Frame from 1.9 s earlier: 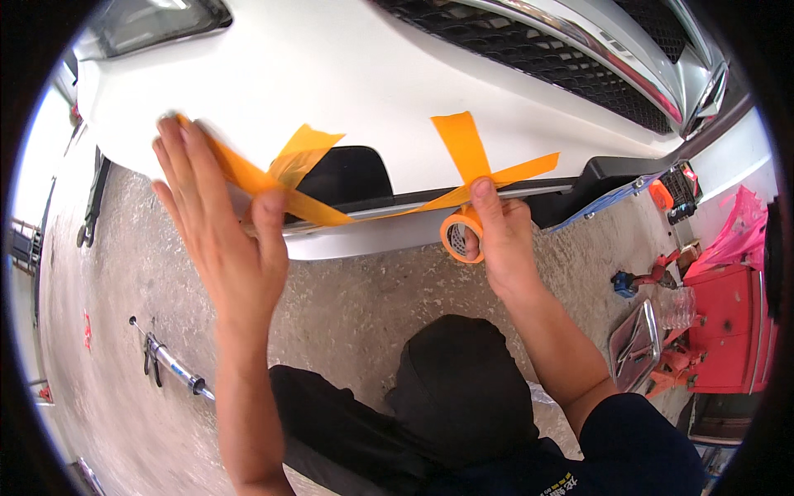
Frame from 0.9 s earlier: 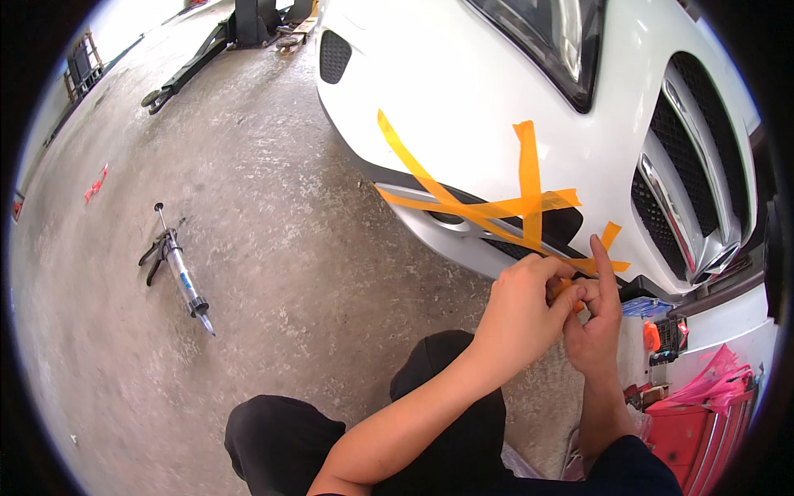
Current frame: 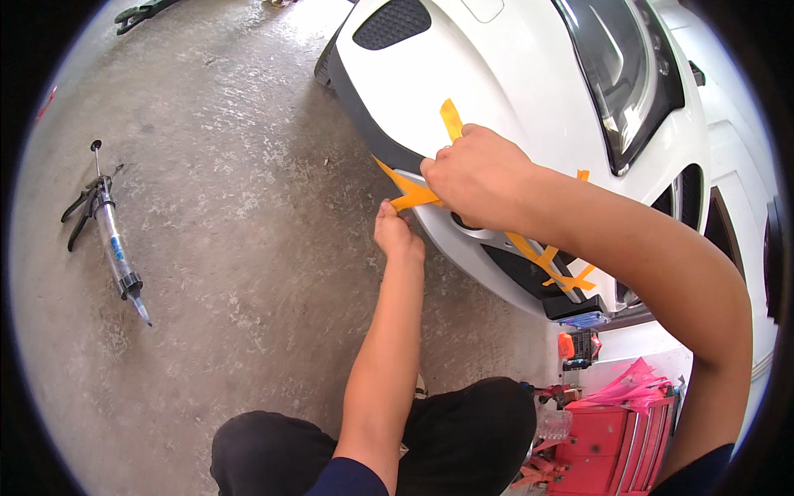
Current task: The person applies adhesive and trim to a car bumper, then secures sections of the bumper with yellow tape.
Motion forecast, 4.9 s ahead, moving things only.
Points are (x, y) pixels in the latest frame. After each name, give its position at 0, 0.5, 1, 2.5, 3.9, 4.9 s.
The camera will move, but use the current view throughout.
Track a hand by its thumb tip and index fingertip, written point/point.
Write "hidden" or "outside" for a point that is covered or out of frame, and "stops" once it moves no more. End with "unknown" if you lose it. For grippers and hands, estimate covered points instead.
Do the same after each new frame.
left hand: (383, 202)/(390, 198) (385, 186)/(384, 190) (391, 153)/(376, 158) (531, 119)/(501, 76) (403, 206)/(409, 200) (395, 191)/(402, 185)
right hand: (464, 201)/(463, 183) (464, 201)/(470, 191) (517, 151)/(533, 145) (567, 143)/(567, 146) (451, 251)/(428, 222) (546, 198)/(542, 169)

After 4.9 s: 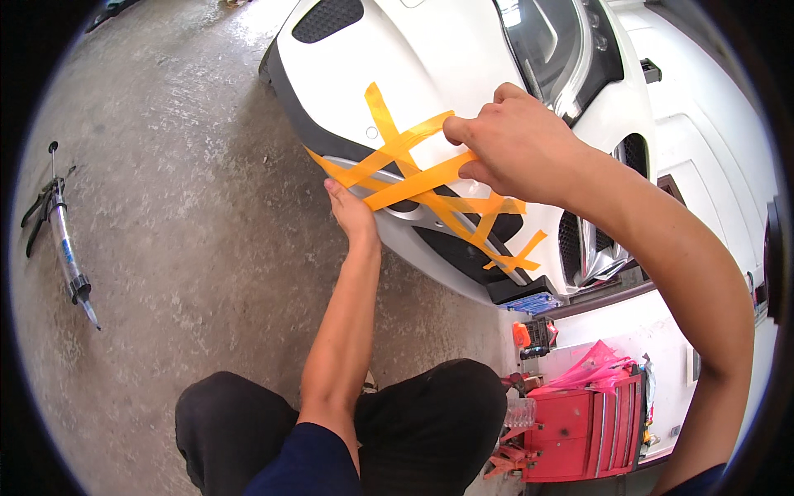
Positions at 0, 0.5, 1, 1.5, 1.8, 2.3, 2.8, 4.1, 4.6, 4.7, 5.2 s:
roll of yellow tape: hidden hidden hidden hidden (604, 194) (551, 281) (527, 273) hidden hidden hidden hidden
left hand: (328, 181)/(338, 177) (400, 133)/(338, 123) (469, 102)/(433, 66) (472, 102)/(457, 61) (524, 139)/(510, 81) (541, 274)/(536, 251) (495, 259)/(492, 255) (468, 215)/(452, 216) (487, 205)/(429, 227) (493, 204)/(430, 227) (503, 190)/(419, 166)
right hand: (472, 171)/(467, 143) (482, 162)/(492, 151) (503, 141)/(502, 136) (522, 147)/(512, 143) (586, 194)/(591, 184) (539, 299)/(553, 265) (515, 287)/(524, 248) (508, 218)/(514, 210) (527, 194)/(538, 179) (526, 188)/(536, 177) (536, 190)/(525, 175)

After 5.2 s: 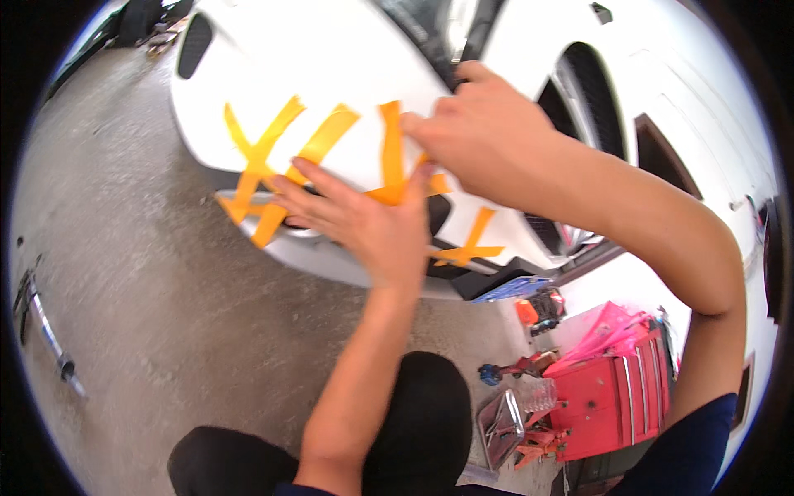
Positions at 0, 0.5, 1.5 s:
roll of yellow tape: hidden (456, 132) (318, 368)
left hand: (410, 171)/(285, 176) (409, 163)/(292, 120) (71, 406)/(66, 408)
right hand: (451, 158)/(431, 142) (458, 169)/(449, 164) (310, 375)/(304, 359)

